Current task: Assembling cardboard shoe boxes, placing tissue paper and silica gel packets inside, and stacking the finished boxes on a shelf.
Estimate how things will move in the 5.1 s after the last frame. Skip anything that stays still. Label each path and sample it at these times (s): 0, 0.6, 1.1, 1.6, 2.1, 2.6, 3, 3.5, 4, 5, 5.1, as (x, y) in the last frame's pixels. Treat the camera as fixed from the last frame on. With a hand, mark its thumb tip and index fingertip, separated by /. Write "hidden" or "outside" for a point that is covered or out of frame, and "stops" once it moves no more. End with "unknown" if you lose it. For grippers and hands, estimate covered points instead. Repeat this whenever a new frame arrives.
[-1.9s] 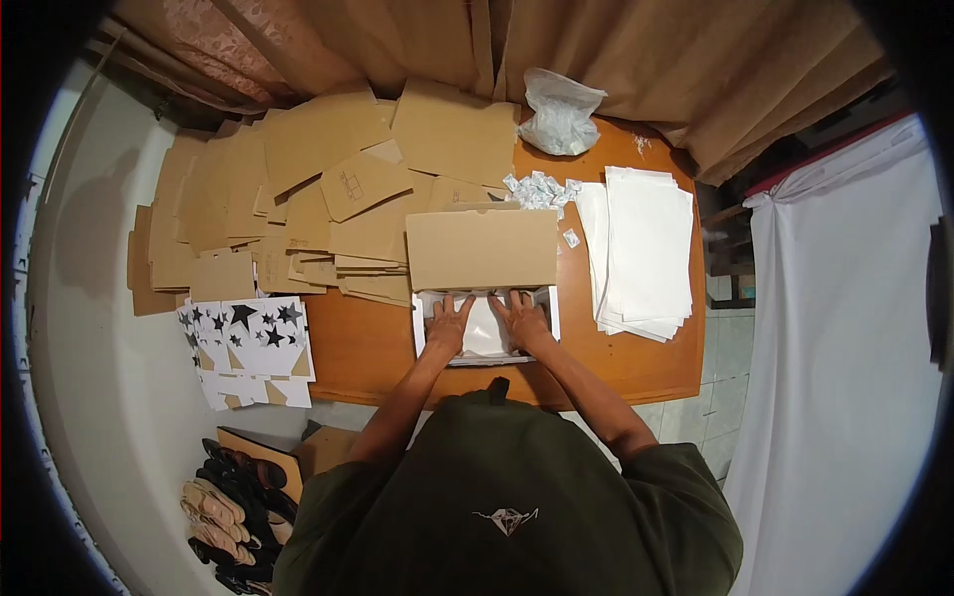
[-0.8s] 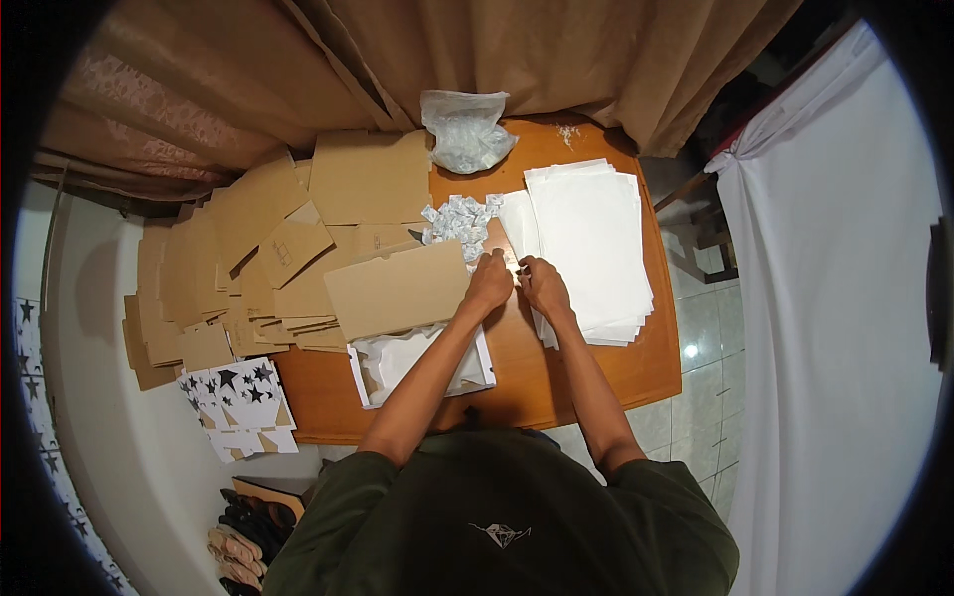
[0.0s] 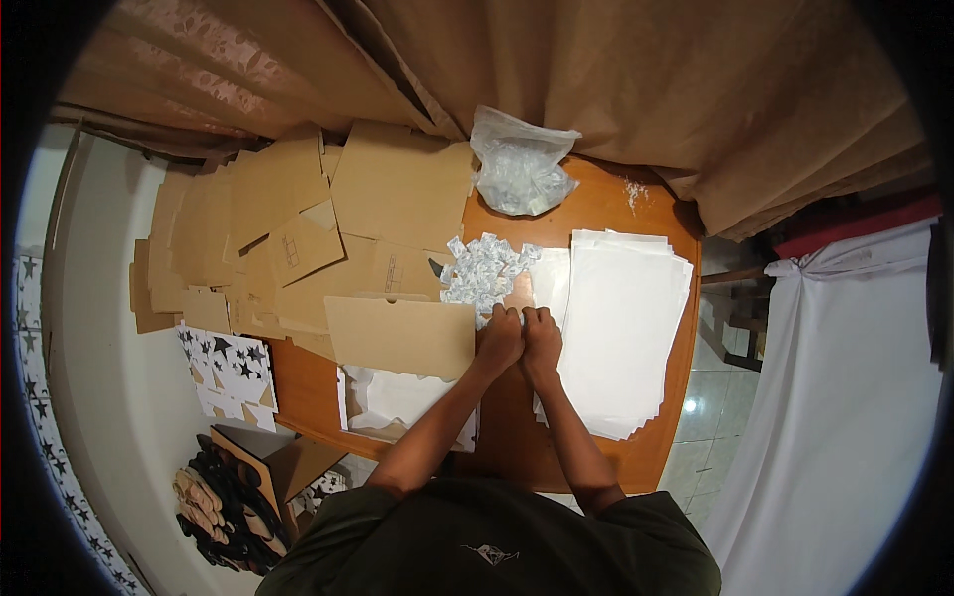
star-patterned shoe box: (405, 378) (405, 378) (405, 378) (397, 384) (403, 382) (381, 428) (395, 412) (406, 401) stops
silica gel packet: (536, 334) (538, 339) (427, 386) (399, 393) (399, 393) hidden hidden hidden hidden hidden hidden
left hand: (515, 332)/(512, 321) (536, 350)/(531, 334) (424, 393)/(420, 384) (371, 341)/(367, 322) (388, 315)/(385, 278) (371, 409)/(368, 393) (385, 430)/(386, 413) (395, 423)/(397, 410) (399, 421)/(400, 413) (412, 429)/(408, 420) (412, 428)/(408, 421)
right hand: (526, 326)/(525, 313) (537, 343)/(537, 339) (436, 386)/(438, 380) (433, 366)/(439, 346) (433, 320)/(431, 280) (410, 415)/(414, 398) (425, 432)/(428, 418) (432, 430)/(433, 418) (438, 431)/(435, 424) (432, 439)/(423, 431) (432, 438)/(423, 430)

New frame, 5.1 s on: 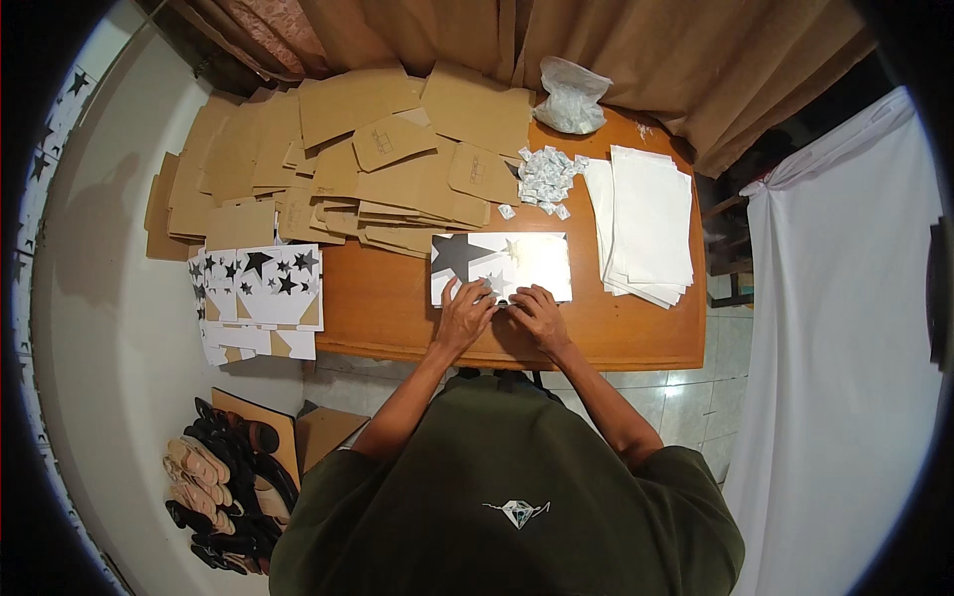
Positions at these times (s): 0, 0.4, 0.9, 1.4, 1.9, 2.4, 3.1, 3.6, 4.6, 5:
star-patterned shoe box: (501, 268) (500, 269) (500, 269) (501, 270) (492, 268) (491, 279) (448, 507) outside hidden hidden
left hand: (494, 310)/(491, 302) (492, 309)/(491, 301) (492, 309)/(493, 303) (490, 309)/(492, 302) (526, 330)/(517, 329) (554, 326)/(513, 322) (505, 523)/(464, 550) outside unknown
right hand: (515, 318)/(510, 307) (515, 318)/(509, 305) (513, 320)/(508, 305) (518, 310)/(511, 300) (558, 243)/(563, 224) (560, 285)/(545, 254) (509, 479)/(469, 457) outside unknown

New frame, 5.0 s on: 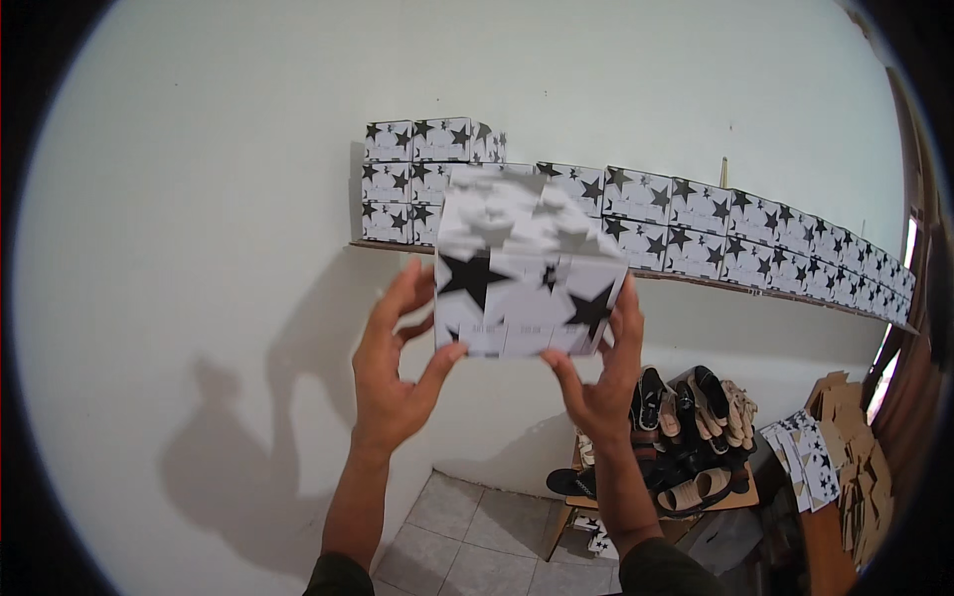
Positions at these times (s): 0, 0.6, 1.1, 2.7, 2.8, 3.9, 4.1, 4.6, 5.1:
star-patterned shoe box: (526, 268) (504, 140) (506, 126) hidden hidden hidden hidden hidden hidden
left hand: (463, 346)/(406, 263) (465, 165)/(453, 131) (478, 143)/(472, 119) (541, 393)/(555, 380) (550, 409)/(564, 397) (765, 511)/(766, 504) (777, 496)/(776, 490) (795, 482)/(793, 476) (799, 498)/(805, 488)
right hand: (541, 350)/(627, 277) (517, 174)/(570, 126) (518, 148)/(539, 116) (597, 422)/(637, 410) (604, 442)/(644, 434) (778, 546)/(795, 545) (792, 531)/(806, 529) (808, 509)/(817, 508) (803, 516)/(805, 519)

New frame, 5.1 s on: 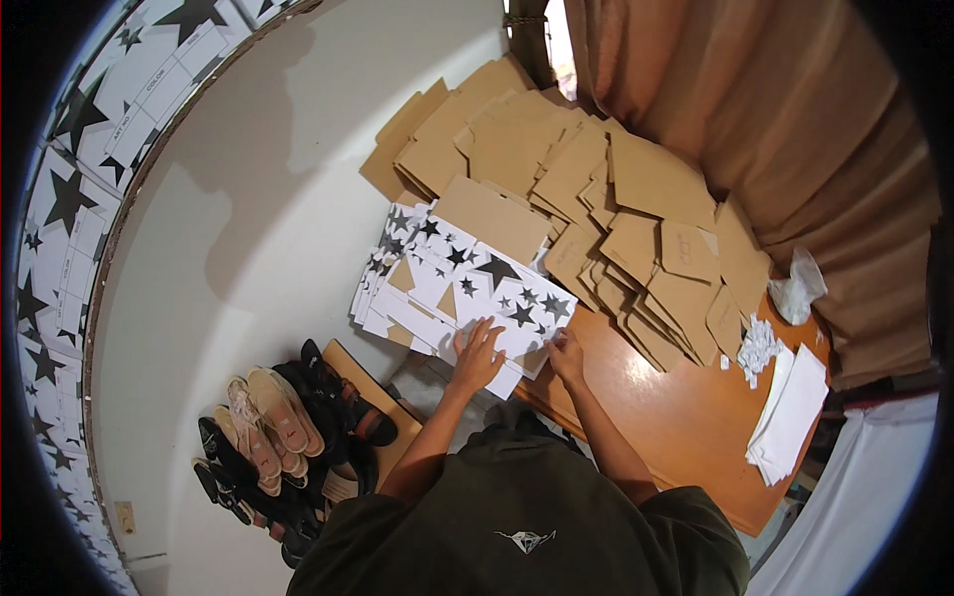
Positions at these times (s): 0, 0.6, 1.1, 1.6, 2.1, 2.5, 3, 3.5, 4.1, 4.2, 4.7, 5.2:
star-patterned shoe box: (484, 295) (479, 284) (489, 254) (531, 289) (646, 415) (705, 496) (728, 464) (738, 441) (749, 437) (755, 439) (735, 433) (736, 431)
left hand: (502, 354)/(500, 330) (492, 360)/(501, 331) (470, 307)/(484, 277) (496, 293)/(507, 288) (623, 363)/(621, 360) (701, 447)/(704, 423) (732, 433)/(732, 412) (720, 394)/(721, 378) (733, 393)/(733, 376) (739, 391)/(737, 374) (739, 403)/(737, 386) (726, 409)/(725, 392)
right hand: (544, 342)/(557, 330) (546, 330)/(560, 333) (556, 271)/(545, 256) (511, 382)/(572, 314) (674, 457)/(668, 448) (750, 509)/(738, 494) (768, 462)/(759, 447) (781, 439)/(764, 441) (788, 430)/(771, 431) (795, 441)/(772, 431) (745, 447)/(718, 442) (757, 439)/(750, 428)

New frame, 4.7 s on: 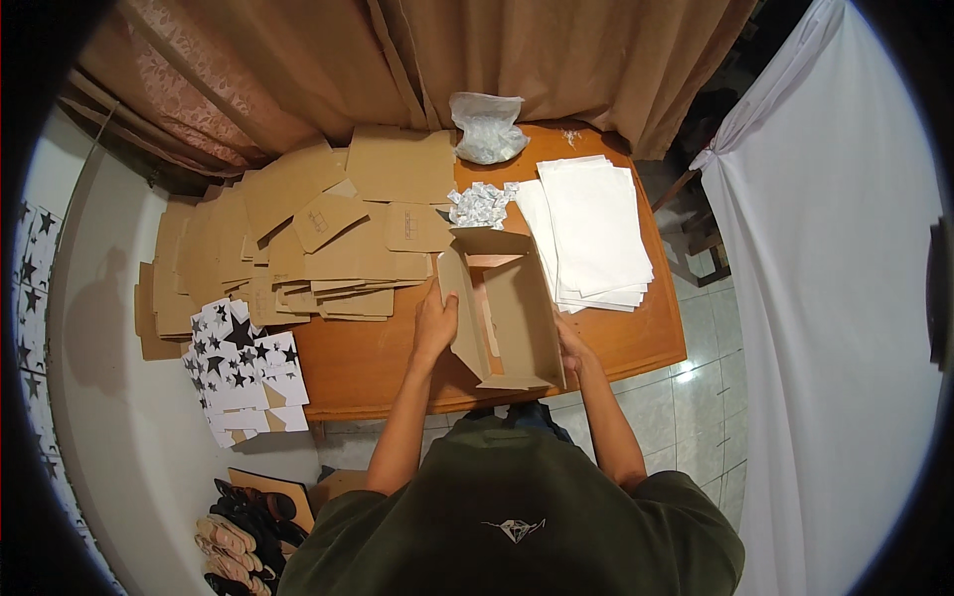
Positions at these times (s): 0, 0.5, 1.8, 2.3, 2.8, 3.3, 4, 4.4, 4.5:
left hand: (453, 291)/(447, 276) (454, 304)/(447, 289) (456, 315)/(440, 280) (489, 304)/(470, 272) (507, 311)/(486, 277) (505, 316)/(471, 267) (489, 315)/(465, 269) (507, 364)/(501, 345) (499, 354)/(496, 342)
right hand: (549, 306)/(534, 319) (541, 294)/(546, 283) (509, 318)/(533, 290) (528, 308)/(545, 285) (522, 315)/(531, 281) (510, 330)/(520, 284) (505, 328)/(515, 286) stops

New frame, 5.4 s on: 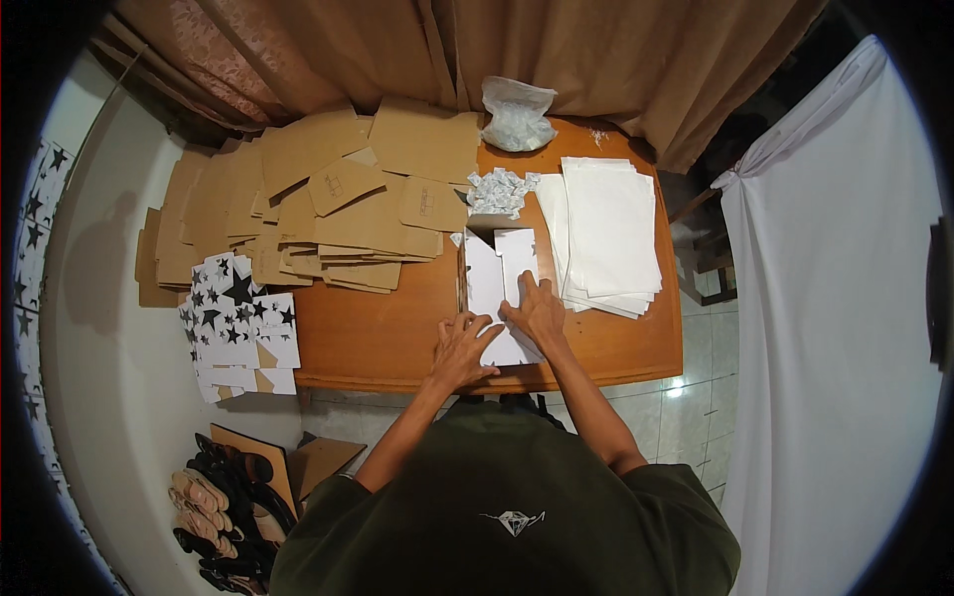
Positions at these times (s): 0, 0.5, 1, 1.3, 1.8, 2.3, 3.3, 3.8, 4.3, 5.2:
star-patterned shoe box: (501, 297) (502, 296) (501, 296) (500, 295) (500, 297) (498, 298) (500, 295) (525, 196) (497, 250) (500, 272)
left hand: (495, 372)/(501, 329) (492, 369)/(499, 326) (499, 364)/(499, 322) (474, 261)/(469, 230) (489, 256)/(497, 247) (479, 263)/(488, 260) (478, 276)/(462, 256) (487, 264)/(454, 212) (483, 322)/(457, 273) (449, 237)/(442, 218)
right hand: (504, 306)/(525, 284) (512, 302)/(529, 278) (503, 307)/(523, 278) (502, 305)/(523, 277) (500, 292)/(525, 272) (505, 281)/(516, 258) (503, 277)/(532, 258) (587, 243)/(577, 219) (520, 317)/(535, 271) (528, 333)/(533, 325)

